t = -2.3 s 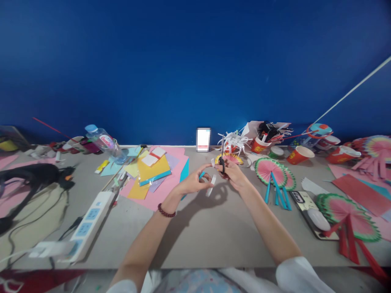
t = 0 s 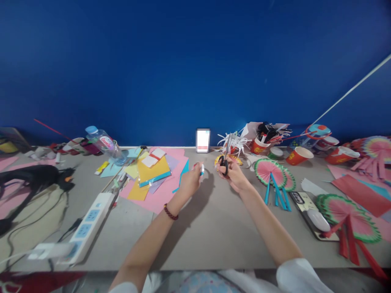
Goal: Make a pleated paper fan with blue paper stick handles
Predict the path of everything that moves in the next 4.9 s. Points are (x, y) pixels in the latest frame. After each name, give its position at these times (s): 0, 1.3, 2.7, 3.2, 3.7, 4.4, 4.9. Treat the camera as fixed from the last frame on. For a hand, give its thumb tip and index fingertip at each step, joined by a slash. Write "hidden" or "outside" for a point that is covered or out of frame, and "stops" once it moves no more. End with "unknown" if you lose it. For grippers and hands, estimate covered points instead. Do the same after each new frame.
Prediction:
black-handled scissors: (225, 161) (215, 165) (206, 175) stops
white tape roll: (202, 170) (201, 176) (196, 175) stops
blue paper stick: (201, 171) (195, 171) (184, 177) stops
left hand: (200, 177)/(201, 164) (208, 173)/(207, 173) (194, 164)/(193, 164) (193, 165)/(192, 164) (194, 163)/(192, 166) stops
right hand: (217, 169)/(221, 163) (210, 172)/(217, 165) (203, 179)/(207, 179) stops

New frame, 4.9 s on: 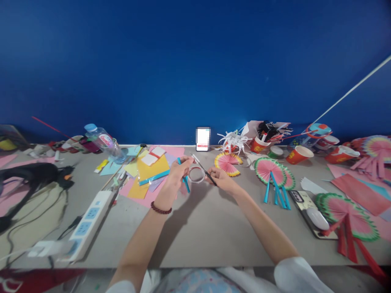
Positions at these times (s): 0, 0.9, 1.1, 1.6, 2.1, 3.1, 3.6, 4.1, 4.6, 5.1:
black-handled scissors: (206, 173) (207, 170) (210, 172) (211, 183) (208, 185) stops
blue paper stick: (184, 176) (184, 175) (182, 174) (180, 174) (183, 176) (188, 178) (191, 179) (196, 171) (206, 172) (209, 177)
left hand: (194, 159)/(189, 165) (195, 159)/(192, 164) (192, 157)/(191, 161) (189, 156)/(187, 160) (191, 157)/(194, 163) (189, 155)/(200, 162) (196, 157)/(202, 162) (202, 164)/(201, 164) stops
right hand: (203, 178)/(209, 178) (203, 175)/(210, 176) (207, 176)/(213, 176) (215, 188)/(216, 187) (212, 190)/(213, 188) (207, 162)/(206, 163) (200, 167)/(203, 152) (210, 158)/(211, 152) (203, 164)/(202, 161) (204, 166)/(206, 159)

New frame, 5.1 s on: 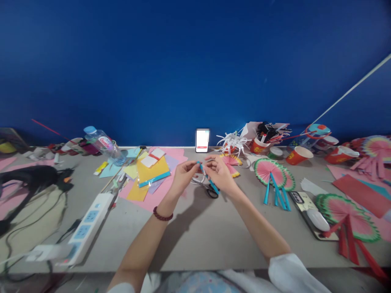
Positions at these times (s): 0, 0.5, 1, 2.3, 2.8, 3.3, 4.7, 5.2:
blue paper stick: (209, 179) (211, 180) (211, 179) (209, 179) (210, 179) (208, 173) (198, 176) (202, 172)
left hand: (202, 164)/(202, 165) (204, 167)/(207, 168) (205, 168)/(209, 169) (201, 164)/(203, 169) (201, 164)/(203, 169) (197, 161)/(200, 164) (189, 157)/(189, 159) (194, 158)/(194, 161)
right hand: (204, 168)/(206, 160) (206, 168)/(207, 157) (206, 168)/(208, 158) (202, 166)/(204, 165) (201, 168)/(201, 166) (202, 169)/(200, 163) (201, 168)/(199, 169) (199, 169)/(200, 172)

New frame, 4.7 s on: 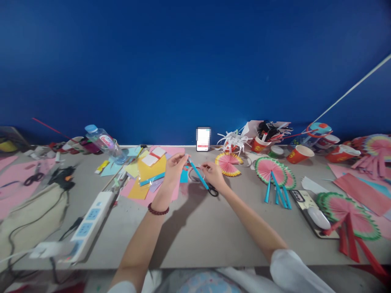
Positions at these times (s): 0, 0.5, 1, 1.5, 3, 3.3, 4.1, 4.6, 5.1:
left hand: (190, 155)/(190, 158) (195, 157)/(195, 159) (197, 159)/(197, 160) (198, 159)/(198, 160) (201, 164)/(198, 160) (203, 164)/(199, 161) (196, 160)/(192, 155) (199, 162)/(194, 157) (202, 163)/(200, 167)

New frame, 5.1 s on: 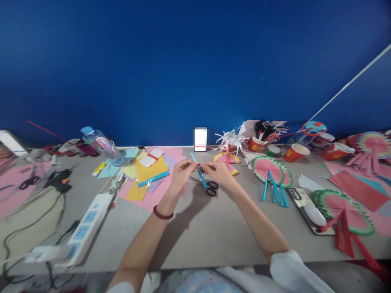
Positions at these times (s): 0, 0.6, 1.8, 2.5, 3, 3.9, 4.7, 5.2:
blue paper stick: (199, 171) (198, 175) (198, 176) (194, 167) (198, 165) (199, 162) (200, 164) (200, 164)
right hand: (202, 165)/(200, 170) (204, 164)/(199, 164) (218, 153)/(216, 153) (235, 138)/(231, 138) (228, 139)/(225, 137) (208, 159)/(205, 155) (203, 163)/(196, 163) (204, 163)/(198, 164)

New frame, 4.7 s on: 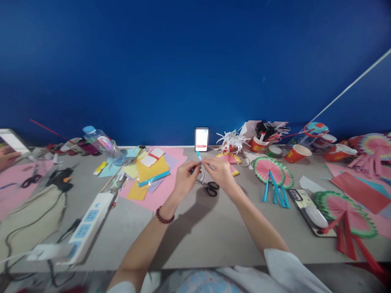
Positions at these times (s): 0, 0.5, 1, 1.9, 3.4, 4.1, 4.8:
right hand: (204, 163)/(197, 163) (205, 164)/(199, 164) (206, 163)/(200, 164) (206, 164)/(200, 163) (213, 159)/(209, 160) (225, 147)/(224, 147) (236, 139)/(234, 140)

